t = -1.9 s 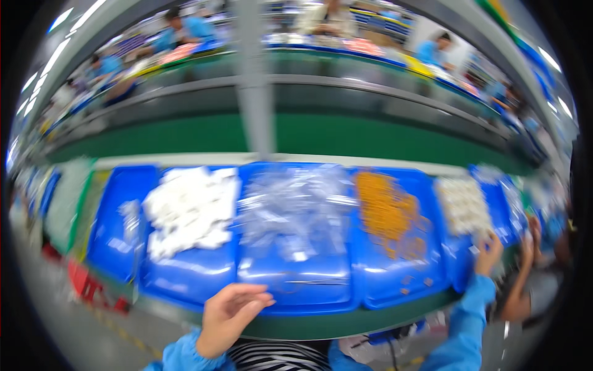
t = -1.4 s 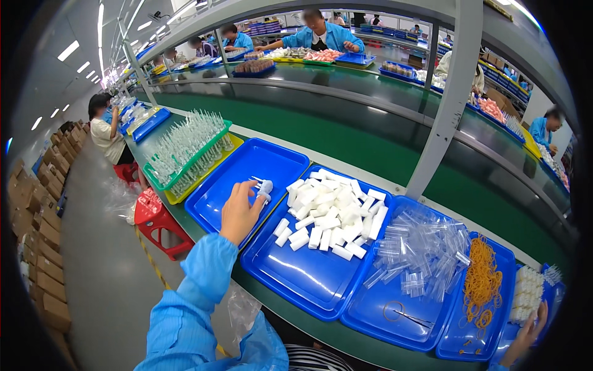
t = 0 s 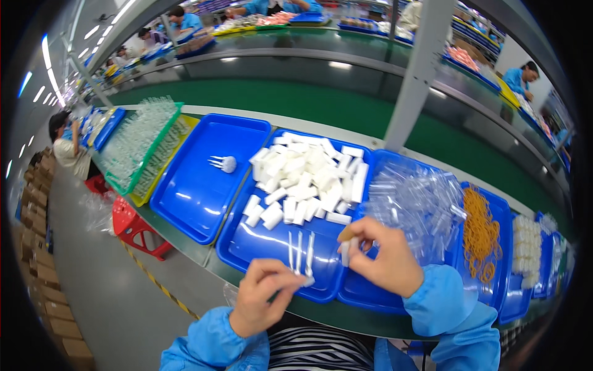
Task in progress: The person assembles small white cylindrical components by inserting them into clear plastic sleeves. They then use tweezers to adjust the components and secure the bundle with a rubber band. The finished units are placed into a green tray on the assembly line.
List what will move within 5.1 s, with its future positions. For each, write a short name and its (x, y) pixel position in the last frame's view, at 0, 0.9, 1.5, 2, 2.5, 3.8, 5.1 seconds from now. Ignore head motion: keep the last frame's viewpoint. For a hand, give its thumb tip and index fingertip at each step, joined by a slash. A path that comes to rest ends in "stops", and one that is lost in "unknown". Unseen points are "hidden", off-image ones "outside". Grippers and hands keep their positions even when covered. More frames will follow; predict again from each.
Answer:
white pronged plastic holder: (302, 267) (319, 284) (311, 289) (315, 288) (309, 288) (319, 288) (294, 278)
white cylindrical component: (347, 252) (327, 279) (320, 284) (329, 281) (320, 281) (332, 284) (300, 275)
white cylindrical component: (338, 219) (338, 219) (328, 235) (325, 277) (311, 281) hidden hidden
white cylindrical component: hidden hidden hidden hidden hidden (323, 277) (285, 277)
left hand: (294, 283)/(304, 276) (311, 298)/(309, 294) (303, 302)/(311, 300) (305, 305)/(321, 299) (305, 302)/(298, 293) (313, 304)/(322, 299) (298, 298)/(300, 287)
right hand: (352, 248)/(346, 234) (350, 248)/(347, 230) (329, 245)/(326, 226) (335, 277)/(334, 259) (324, 259)/(320, 238) (335, 274)/(330, 257) (320, 239)/(316, 234)

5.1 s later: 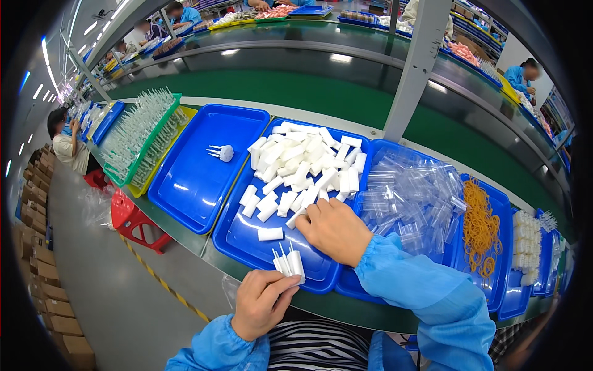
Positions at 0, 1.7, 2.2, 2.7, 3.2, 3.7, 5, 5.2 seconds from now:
white pronged plastic holder: (290, 269) (275, 265) (279, 267) (310, 280) (335, 282) (369, 286) stops
white cylindrical component: (296, 265) (283, 261) (289, 262) hidden hidden hidden hidden hidden
white cylindrical component: hidden (296, 221) (310, 228) (319, 276) hidden hidden hidden hidden
left hand: (294, 289)/(297, 278) (279, 285)/(278, 281) (283, 290)/(290, 280) (301, 305)/(311, 295) (326, 301)/(325, 271) (357, 296)/(365, 277) (360, 288)/(369, 275) (362, 291)/(370, 277)
right hand: (317, 229)/(313, 224) (310, 236)/(297, 220) (311, 236)/(311, 223) (320, 283)/(316, 258) (341, 302)/(344, 276) (432, 272)/(435, 264) (387, 275)/(407, 262) (387, 277)/(408, 264)

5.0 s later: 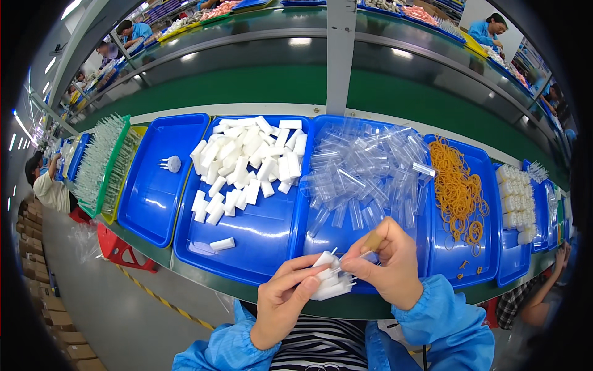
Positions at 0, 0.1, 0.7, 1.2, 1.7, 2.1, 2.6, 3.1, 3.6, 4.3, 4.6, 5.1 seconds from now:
white pronged plastic holder: (329, 277) (330, 279) (325, 279) (333, 273) (337, 279) (329, 282) (307, 267) (320, 271) (321, 273) (325, 274) (331, 275) (317, 273)
clear plastic sleeve: (357, 262) (359, 266) (354, 275) (357, 262) (353, 280) hidden hidden hidden hidden hidden hidden hidden
clear plastic sleeve: hidden hidden hidden hidden hidden hidden (348, 230) (364, 230) (345, 264) (346, 269) (341, 282) (326, 280)
left hand: (316, 281)/(325, 266) (319, 284)/(326, 268) (327, 288)/(327, 273) (323, 291)/(319, 267) (332, 302)/(317, 274) (322, 300)/(325, 275) (306, 284)/(304, 263) (314, 287)/(314, 270) (317, 288)/(317, 269) (314, 298)/(307, 278) (324, 301)/(309, 277) (314, 295)/(316, 271)
right hand: (340, 265)/(364, 247) (340, 267)/(365, 249) (338, 276)/(365, 260) (349, 257)/(372, 236) (337, 296)/(356, 262) (346, 290)/(352, 270) (354, 247)/(353, 234) (356, 244)/(363, 214) (340, 271)/(348, 245) (352, 272)/(358, 246) (343, 295)/(349, 267) (371, 245)/(372, 222)

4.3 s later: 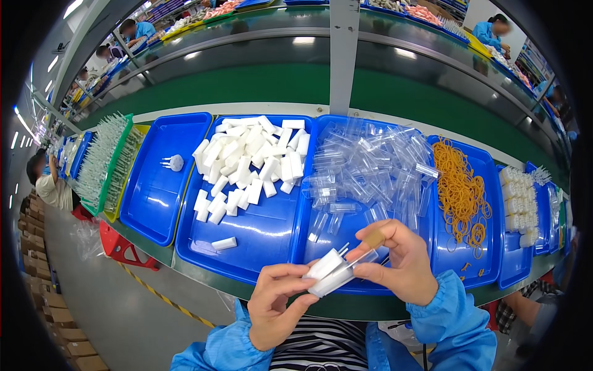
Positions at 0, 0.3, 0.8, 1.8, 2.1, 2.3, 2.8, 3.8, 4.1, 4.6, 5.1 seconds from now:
clear plastic sleeve: (347, 270) (342, 283) (327, 281) hidden hidden hidden hidden hidden hidden hidden hidden
clear plastic sleeve: hidden hidden (374, 221) (347, 262) (349, 282) (344, 266) (346, 273) (329, 289) hidden hidden hidden
clear plastic sleeve: hidden hidden hidden hidden hidden hidden hidden (386, 218) (385, 216) (372, 249) (351, 272)
left hand: (315, 299)/(309, 279) (325, 302)/(311, 277) (315, 295)/(317, 271) (317, 284)/(318, 268) (317, 284)/(318, 270) (319, 284)/(319, 267) (315, 296)/(306, 281) (326, 301)/(328, 274) (327, 292)/(330, 270) (323, 287)/(325, 271) (323, 289)/(322, 271)
right hand: (353, 274)/(360, 247) (344, 296)/(351, 269) (373, 246)/(375, 223) (347, 274)/(361, 245) (342, 294)/(359, 273) (346, 278)/(355, 260) (356, 275)/(366, 249) (346, 302)/(349, 281) (387, 236)/(388, 220) (364, 261)/(374, 221) (344, 281)/(352, 260)

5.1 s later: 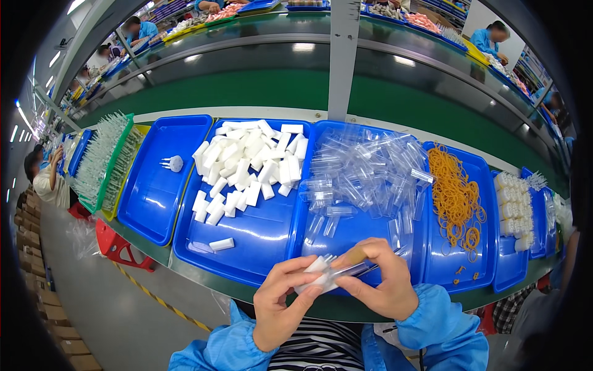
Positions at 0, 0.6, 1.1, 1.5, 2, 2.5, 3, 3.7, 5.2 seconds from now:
white pronged plastic holder: (318, 276) (321, 275) (332, 279) (329, 287) (330, 277) (332, 274) (327, 274) (328, 255) (286, 279)
clear plastic sleeve: (347, 272) (345, 277) (341, 288) hidden hidden hidden hidden hidden hidden
clear plastic sleeve: hidden hidden hidden hidden (368, 242) (371, 242) (353, 275) (340, 255) hidden
left hand: (318, 290)/(318, 272) (324, 290)/(323, 269) (320, 304)/(311, 288) (323, 305)/(325, 281) (320, 291)/(324, 275) (328, 288)/(330, 271) (329, 283)/(330, 267) (334, 280)/(327, 245) (321, 291)/(305, 272)
right hand: (340, 281)/(347, 261) (342, 283)/(342, 268) (340, 295)/(352, 272) (339, 310)/(348, 287) (380, 255)/(379, 234) (368, 250)/(376, 226) (346, 281)/(362, 257) (347, 270)/(358, 235) (339, 261)/(343, 250)

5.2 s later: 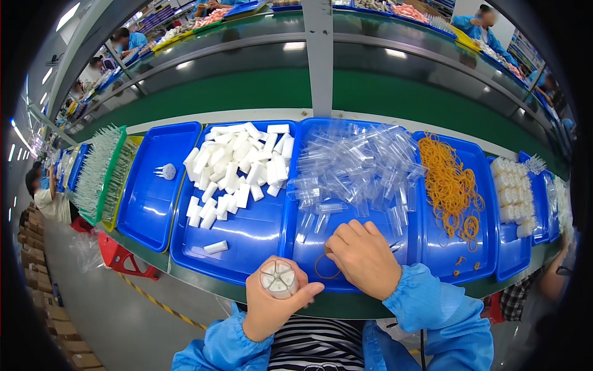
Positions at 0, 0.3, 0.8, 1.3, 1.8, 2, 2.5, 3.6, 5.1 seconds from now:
white pronged plastic holder: (278, 279) (284, 282) (314, 291) (299, 279) (243, 259) (284, 299) (334, 298) (332, 282) (346, 288)
orange rubber band: (327, 266) (321, 279) (327, 265) (332, 251) (303, 273) (330, 257) hidden (332, 277) (348, 286)
left hand: (314, 290)/(296, 271) (323, 283)/(304, 271) (340, 296)/(335, 287) (331, 284)/(320, 275) (276, 272)/(270, 259) (317, 280)/(300, 262) (348, 302)/(313, 239) (329, 314)/(318, 253) (328, 310)/(322, 281)
right hand: (332, 258)/(335, 247) (330, 280)/(335, 267) (311, 330)/(296, 273) (318, 274)/(333, 218) (376, 300)/(346, 272) (407, 215)/(381, 183) (317, 319)/(314, 275) (339, 311)/(339, 254) (362, 299)/(357, 259)

